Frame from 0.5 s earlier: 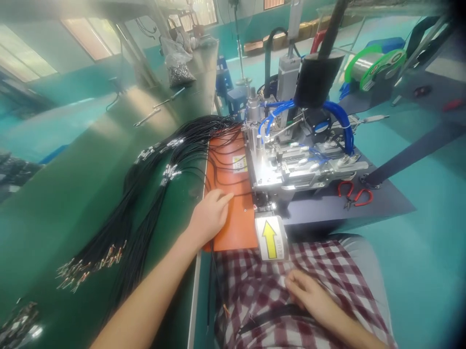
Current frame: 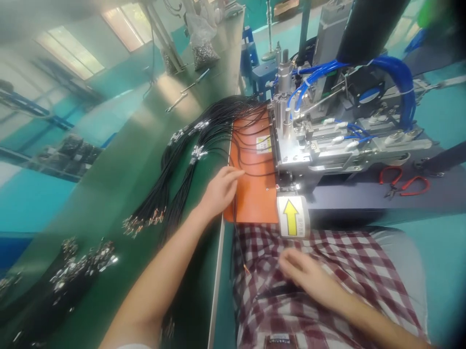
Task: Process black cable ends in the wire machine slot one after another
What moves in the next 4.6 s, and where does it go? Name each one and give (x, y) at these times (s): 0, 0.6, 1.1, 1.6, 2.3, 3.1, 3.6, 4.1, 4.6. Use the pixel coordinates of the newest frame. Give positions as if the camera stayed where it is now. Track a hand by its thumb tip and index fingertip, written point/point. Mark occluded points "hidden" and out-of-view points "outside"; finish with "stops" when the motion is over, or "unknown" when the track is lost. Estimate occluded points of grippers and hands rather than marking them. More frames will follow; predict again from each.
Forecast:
black cable with stripped end: (233, 202) (235, 190) (233, 189) (224, 190) (232, 193) (232, 199) stops
left hand: (235, 184)/(247, 178) (239, 218)/(248, 213) (239, 228)/(238, 228) (241, 204)/(244, 209) (297, 188)/(299, 193) (291, 186)/(293, 191) (290, 187)/(293, 187) (289, 185)/(287, 193) (293, 187)/(290, 192)
right hand: (276, 262)/(282, 272) (287, 241)/(301, 267) unknown

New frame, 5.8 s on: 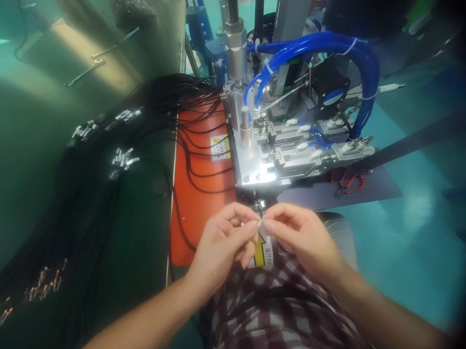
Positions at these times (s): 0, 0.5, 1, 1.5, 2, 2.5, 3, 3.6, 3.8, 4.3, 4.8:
left hand: (259, 220)/(257, 223) (260, 224)/(258, 226) (262, 227)/(260, 230) (262, 226)/(260, 228) (266, 231)/(265, 239) (251, 216)/(250, 223) (253, 218)/(250, 225) (254, 219)/(251, 229) (254, 219)/(252, 229) (255, 220)/(253, 226) (262, 218)/(259, 225)
right hand: (262, 223)/(265, 227) (261, 224)/(266, 230) (260, 230)/(266, 229) (265, 230)/(270, 232) (264, 228)/(270, 231) (256, 218)/(258, 221) (254, 220)/(258, 222) (259, 217)/(262, 225) (258, 220)/(261, 225) (257, 220)/(263, 229) (267, 222)/(273, 232)

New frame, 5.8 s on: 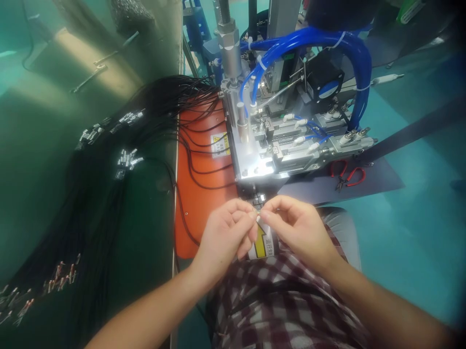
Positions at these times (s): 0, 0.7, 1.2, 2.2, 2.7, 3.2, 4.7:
black cable with stripped end: (184, 223) (188, 221) (187, 215) (186, 204) (186, 203) stops
left hand: (257, 213)/(255, 220) (264, 212)/(259, 223) (262, 207)/(261, 209) (252, 204)/(260, 197) (252, 205)/(259, 198) (250, 206)/(260, 195) (251, 209)/(260, 198)
right hand: (261, 214)/(264, 222) (265, 208)/(275, 221) (272, 194)/(280, 208) (266, 190)/(271, 203) (267, 189)/(271, 202) (267, 192)/(271, 204) (271, 193)/(271, 202)

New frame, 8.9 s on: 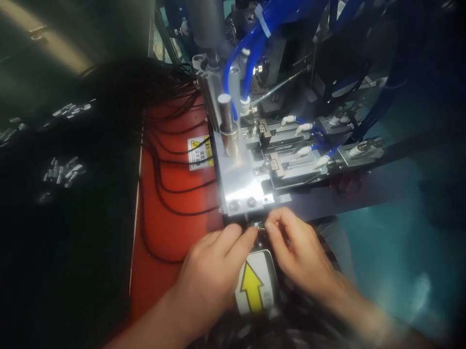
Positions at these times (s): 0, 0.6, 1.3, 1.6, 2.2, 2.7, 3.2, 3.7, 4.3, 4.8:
left hand: (241, 250)/(255, 229) (244, 250)/(256, 230) (241, 248)/(255, 230) (243, 249)/(256, 230) (247, 249)/(255, 230) (245, 249)/(255, 230) (244, 250)/(255, 231) (248, 252)/(256, 230) (250, 255)/(256, 232) (251, 255)/(256, 231)

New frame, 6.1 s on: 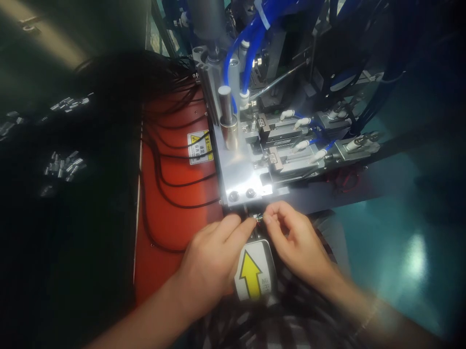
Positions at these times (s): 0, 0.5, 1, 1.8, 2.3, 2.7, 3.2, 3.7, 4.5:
black cable with stripped end: (151, 238) (150, 238) (147, 240) (146, 241) (145, 242) (143, 242) (142, 235) (138, 236) (138, 238)
left hand: (248, 243)/(255, 223) (247, 243)/(255, 221) (244, 242)/(252, 222) (246, 237)/(253, 228) (238, 238)/(251, 221) (230, 234)/(246, 225) (227, 235)/(244, 229) (227, 233)/(238, 232) (230, 235)/(240, 231)
right hand: (268, 216)/(268, 224) (262, 221)/(264, 230) (270, 226)/(267, 235) (264, 216)/(264, 219) (256, 214)/(272, 228) (260, 212)/(263, 227) (265, 213)/(266, 225) (267, 209)/(267, 229) (263, 211)/(268, 228)

